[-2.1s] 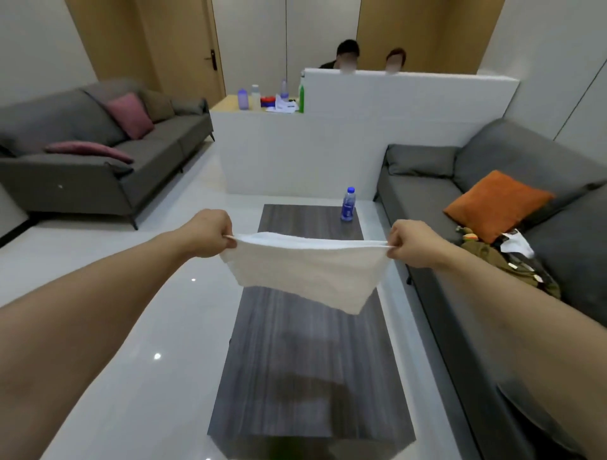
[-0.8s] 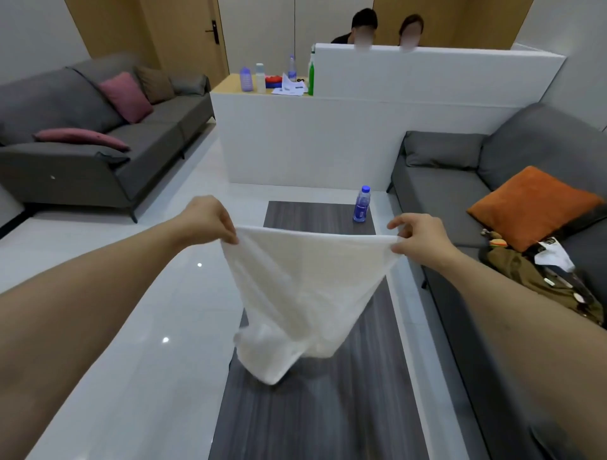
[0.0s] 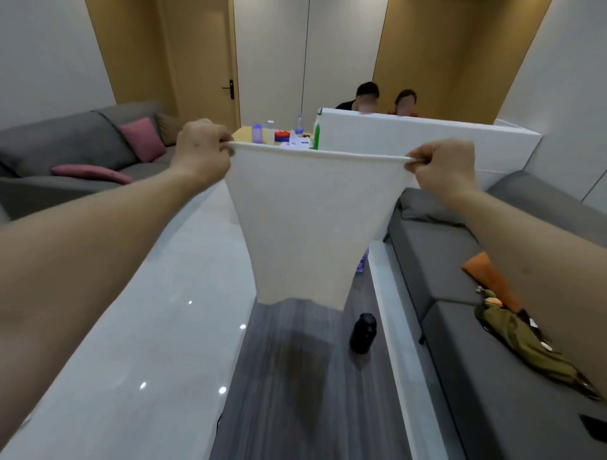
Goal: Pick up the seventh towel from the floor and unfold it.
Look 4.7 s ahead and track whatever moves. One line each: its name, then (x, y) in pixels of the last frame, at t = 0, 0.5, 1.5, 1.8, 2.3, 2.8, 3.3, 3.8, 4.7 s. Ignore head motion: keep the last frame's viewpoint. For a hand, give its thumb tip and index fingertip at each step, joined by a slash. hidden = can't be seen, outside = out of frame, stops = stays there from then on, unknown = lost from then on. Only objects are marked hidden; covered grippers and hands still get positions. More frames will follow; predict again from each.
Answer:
white towel: (308, 223) (305, 436) outside outside (324, 268) (318, 346) outside outside (306, 412)
left hand: (226, 145)/(229, 147) outside outside (241, 417)/(245, 419) (257, 170)/(258, 172) (227, 335)/(232, 337) outside outside outside
right hand: (411, 161)/(409, 156) outside outside (378, 438)/(378, 443) (435, 191)/(428, 192) (423, 353)/(413, 350) outside outside outside

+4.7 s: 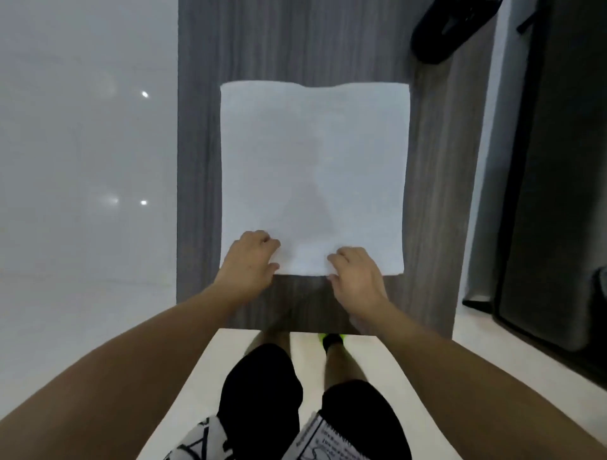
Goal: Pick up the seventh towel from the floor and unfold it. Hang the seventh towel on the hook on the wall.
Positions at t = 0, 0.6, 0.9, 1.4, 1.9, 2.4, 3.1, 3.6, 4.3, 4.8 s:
white towel: (313, 176) (306, 238) outside hidden hidden hidden hidden outside outside outside
left hand: (275, 264)/(275, 244) (257, 293)/(263, 267) outside unknown
right hand: (336, 278)/(333, 261) (345, 285)/(334, 264) outside unknown

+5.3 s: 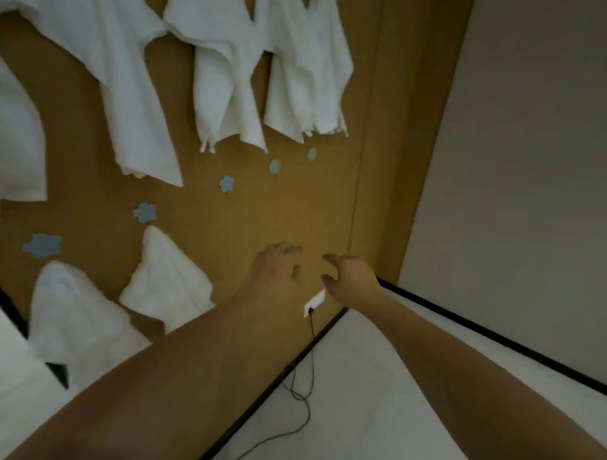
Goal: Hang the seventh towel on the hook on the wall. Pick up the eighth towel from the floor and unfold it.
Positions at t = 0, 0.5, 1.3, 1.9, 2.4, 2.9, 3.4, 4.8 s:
left hand: (296, 261)/(301, 243) outside unknown
right hand: (322, 274)/(324, 253) outside unknown

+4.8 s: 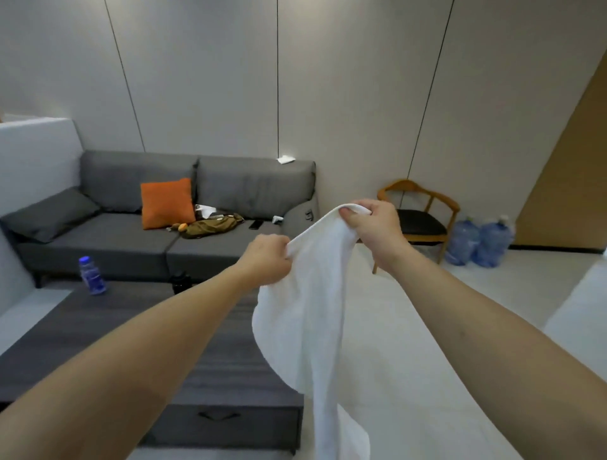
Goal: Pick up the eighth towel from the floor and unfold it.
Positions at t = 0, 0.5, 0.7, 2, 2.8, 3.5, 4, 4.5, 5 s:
white towel: (305, 313) (328, 225) (312, 208) (158, 195) (271, 283) (213, 274) (150, 181) (227, 258) (280, 297)
left hand: (283, 256)/(286, 259) (287, 184)/(281, 188) (265, 167)/(262, 171) (107, 143)/(104, 147) (287, 294)/(289, 295) (168, 259)/(168, 265) (129, 135)/(124, 140) (239, 258)/(239, 260) (294, 307)/(298, 305)
right hand: (343, 208)/(341, 212) (360, 168)/(359, 173) (335, 158)/(336, 164) (189, 131)/(197, 137) (288, 243)/(286, 246) (200, 213)/(201, 216) (185, 126)/(182, 128) (252, 217)/(250, 220) (291, 259)/(292, 260)

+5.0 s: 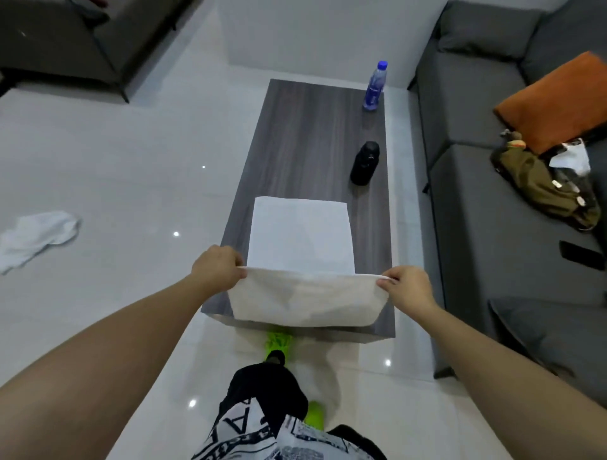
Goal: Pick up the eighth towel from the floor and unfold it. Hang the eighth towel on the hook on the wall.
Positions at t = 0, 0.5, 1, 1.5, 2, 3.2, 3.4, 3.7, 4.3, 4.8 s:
white towel: (303, 266) (296, 224) (298, 227) (299, 247) (274, 257) hidden hidden hidden hidden hidden
left hand: (242, 272)/(240, 277) (251, 200)/(246, 206) (262, 235)/(261, 232) (271, 297)/(273, 294) (229, 226)/(235, 214) unknown
right hand: (378, 279)/(379, 284) (357, 208)/(356, 214) (332, 239)/(334, 240) (315, 297)/(309, 293) (292, 220)/(290, 216) unknown

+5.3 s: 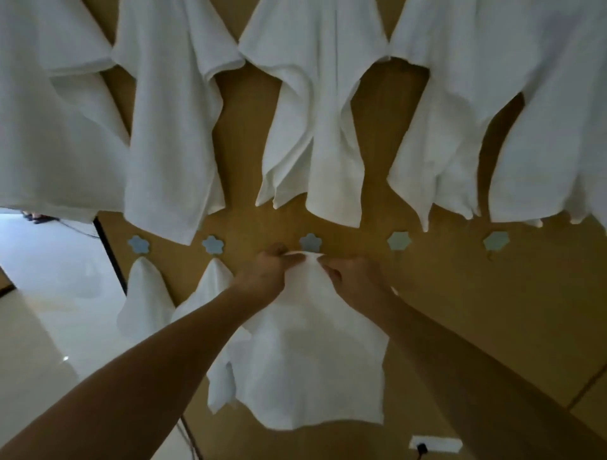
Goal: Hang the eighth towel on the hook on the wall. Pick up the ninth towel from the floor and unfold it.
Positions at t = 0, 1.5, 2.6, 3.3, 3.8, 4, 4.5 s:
white towel: (311, 346) (281, 304) hidden hidden hidden hidden hidden
left hand: (282, 266)/(303, 253) (286, 320)/(302, 302) unknown
right hand: (325, 265)/(323, 265) (312, 348)/(337, 330) unknown

